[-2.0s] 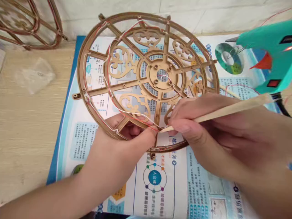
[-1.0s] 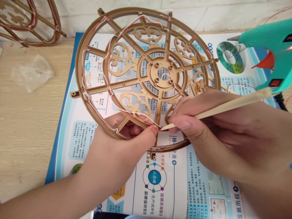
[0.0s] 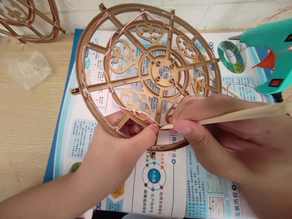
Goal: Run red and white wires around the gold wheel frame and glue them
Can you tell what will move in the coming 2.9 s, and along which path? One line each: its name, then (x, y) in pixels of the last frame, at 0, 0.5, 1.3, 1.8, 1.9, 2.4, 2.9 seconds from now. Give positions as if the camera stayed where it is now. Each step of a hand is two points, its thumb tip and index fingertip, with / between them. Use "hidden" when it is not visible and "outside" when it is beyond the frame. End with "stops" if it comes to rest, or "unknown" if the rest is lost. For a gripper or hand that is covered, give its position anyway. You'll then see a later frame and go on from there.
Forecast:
gold wheel frame with wires: (159, 75) (159, 76) (160, 74) (163, 73) (165, 72) (173, 68) (172, 64)
wooden stick: hidden (225, 126) (217, 132) (219, 131) (219, 131) (211, 132) (216, 137)
left hand: (156, 125)/(151, 135) (157, 123)/(153, 130) (157, 125)/(154, 135) (158, 126)/(155, 137) (160, 126)/(156, 138) (162, 125)/(150, 137) (161, 123)/(157, 130)
right hand: (154, 140)/(165, 126) (171, 123)/(183, 140) (167, 127)/(181, 150) (171, 127)/(180, 146) (170, 131)/(180, 147) (176, 135)/(184, 151) (179, 136)/(183, 155)

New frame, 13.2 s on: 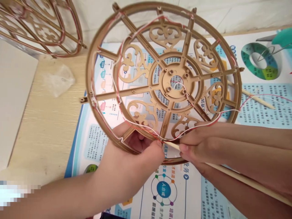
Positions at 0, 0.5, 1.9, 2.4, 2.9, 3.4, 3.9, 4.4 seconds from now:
gold wheel frame with wires: (171, 83) (177, 89) (185, 101) stops
left hand: (160, 142)/(158, 147) (180, 146)/(174, 136) unknown

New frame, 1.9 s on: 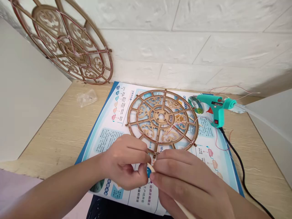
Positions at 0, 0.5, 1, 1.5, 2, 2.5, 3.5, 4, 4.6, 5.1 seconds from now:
wooden stick: (173, 198) (177, 157) (165, 133) (170, 127) (205, 112) (196, 120) (198, 117) (200, 113) stops
left hand: (142, 160)/(149, 170) (141, 155)/(148, 165) (144, 143)/(154, 152) (155, 147)/(161, 145) (144, 125)/(153, 128) (146, 125)/(149, 130) (137, 109)/(137, 107) (126, 102)/(125, 98) (124, 97)/(122, 92) unknown
right hand: (157, 177)/(150, 183) (161, 157)/(155, 164) (163, 137)/(163, 135) (168, 131)/(168, 129) (194, 111)/(198, 110) (181, 118)/(179, 119) (186, 115)/(183, 115) (188, 113)/(184, 111) (187, 112)/(184, 112) (189, 114)/(186, 113)

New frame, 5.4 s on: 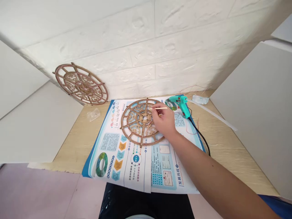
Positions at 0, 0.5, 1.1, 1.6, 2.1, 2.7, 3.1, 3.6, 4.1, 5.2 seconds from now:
gold wheel frame with wires: (145, 119) (145, 119) (142, 119) (131, 119) (114, 120) (117, 114) (128, 101) (133, 102) stops
wooden stick: (158, 108) (156, 109) (157, 106) (155, 108) (141, 118) (146, 117) (151, 119) (141, 124) stops
right hand: (152, 111)/(151, 112) (152, 109)/(148, 109) (150, 105)/(150, 102) (150, 107)/(146, 107) (135, 119)/(134, 119) (140, 117)/(138, 116) (144, 115)/(140, 115) (138, 122)/(128, 117) (137, 125)/(126, 120) (135, 125)/(131, 124)

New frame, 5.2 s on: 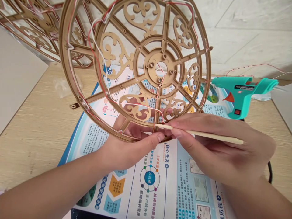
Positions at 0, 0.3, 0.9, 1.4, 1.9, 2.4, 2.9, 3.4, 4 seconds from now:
gold wheel frame with wires: (154, 71) (154, 72) (155, 77) (154, 78) (154, 80) (154, 82) (156, 82) (157, 81) (160, 80)
wooden stick: (199, 134) (201, 136) (197, 142) (199, 134) (198, 138) (195, 140) (194, 137) (194, 137) (205, 135)
left hand: (165, 132)/(170, 119) (166, 134)/(174, 119) (169, 139)/(176, 125) (166, 136)/(175, 123) (169, 140)/(179, 124) (174, 141)/(181, 125) (172, 140)/(177, 134) (178, 144)/(175, 135) (173, 145)/(172, 123)
right hand: (174, 128)/(172, 131) (173, 127)/(170, 130) (171, 136)/(169, 139) (172, 130)/(170, 135) (172, 132)/(166, 138) (169, 135)/(164, 139) (169, 133)/(167, 138) (170, 134)/(167, 139) (178, 129)/(175, 135)

